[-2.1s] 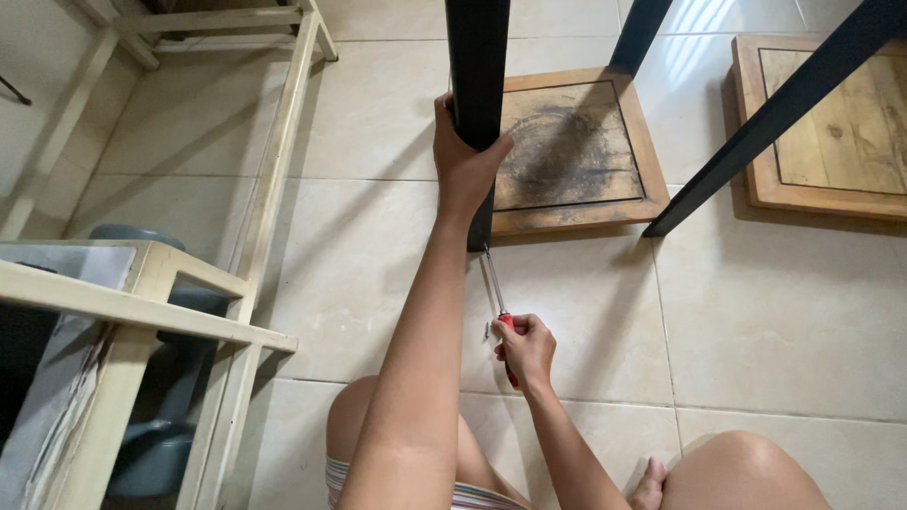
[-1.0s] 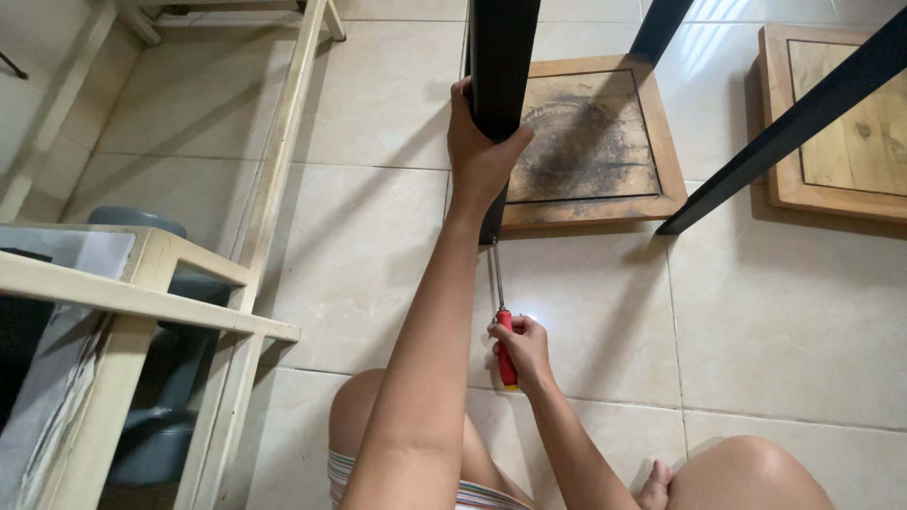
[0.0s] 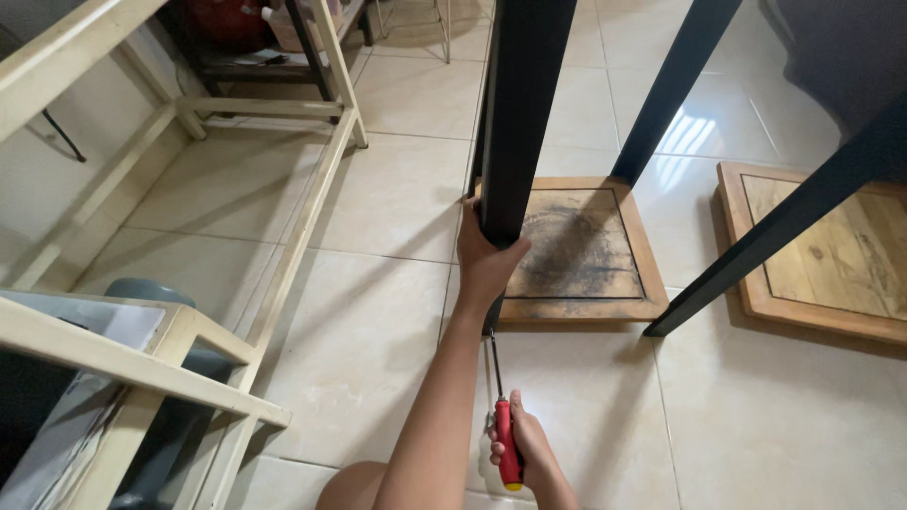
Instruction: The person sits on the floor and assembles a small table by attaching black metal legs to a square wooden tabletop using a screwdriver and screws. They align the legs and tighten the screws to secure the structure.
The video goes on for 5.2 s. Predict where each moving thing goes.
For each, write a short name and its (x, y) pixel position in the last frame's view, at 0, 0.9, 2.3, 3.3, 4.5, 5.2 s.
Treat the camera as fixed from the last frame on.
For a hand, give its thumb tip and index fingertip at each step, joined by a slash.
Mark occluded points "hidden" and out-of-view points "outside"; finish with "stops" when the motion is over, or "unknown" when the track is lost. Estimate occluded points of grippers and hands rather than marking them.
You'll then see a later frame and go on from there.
left hand: (528, 236)/(498, 201) (513, 290)/(488, 261) (511, 291)/(487, 262) (509, 291)/(486, 261) (510, 294)/(481, 256) (497, 377)/(503, 376)
right hand: (517, 390)/(498, 421) (504, 419)/(515, 411) (509, 399)/(487, 416) (512, 397)/(492, 414) (515, 407)/(495, 406) (486, 445)/(511, 436)

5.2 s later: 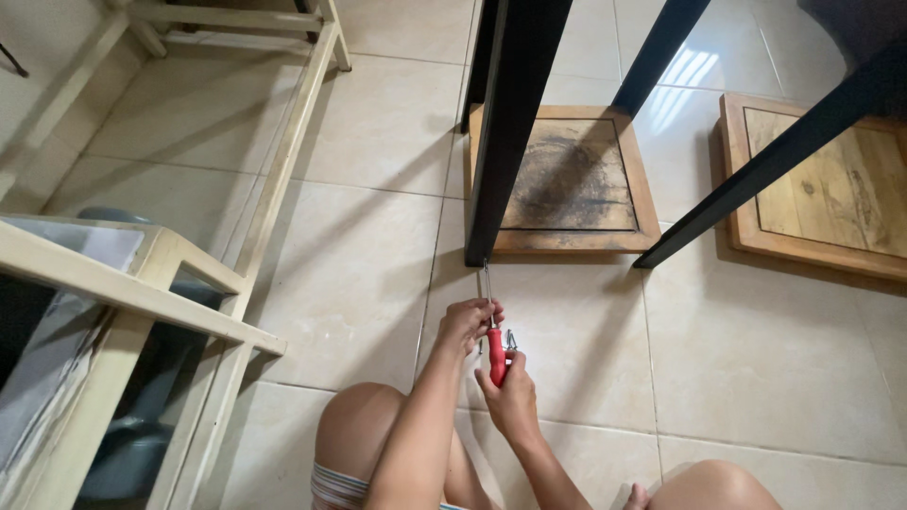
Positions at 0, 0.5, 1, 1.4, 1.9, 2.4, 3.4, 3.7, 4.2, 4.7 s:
left hand: (492, 304)/(497, 303) (518, 203)/(461, 158) (521, 168)/(496, 134) stops
right hand: (482, 364)/(506, 356) (507, 351)/(518, 344) (506, 346)/(491, 353) (495, 352)/(515, 354) (502, 345)/(488, 354) (492, 344)/(496, 358) (505, 337)/(488, 354) (489, 344)/(499, 343) (508, 328)/(490, 338) (494, 335)/(501, 347)

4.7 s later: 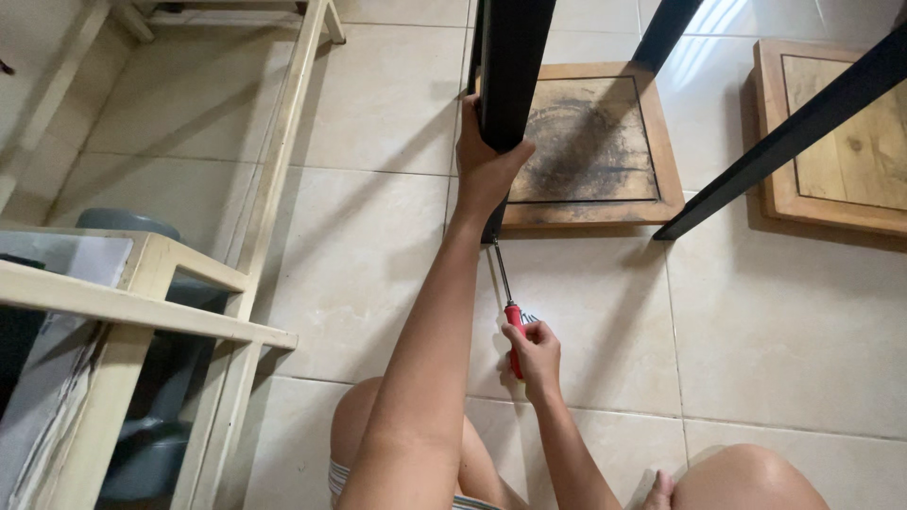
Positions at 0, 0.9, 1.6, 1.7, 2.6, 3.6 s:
right hand: (509, 322)/(516, 333) (520, 308)/(507, 324) (503, 314)/(518, 319) (499, 310)/(502, 321) (497, 315)/(509, 317) (522, 299)/(503, 318)

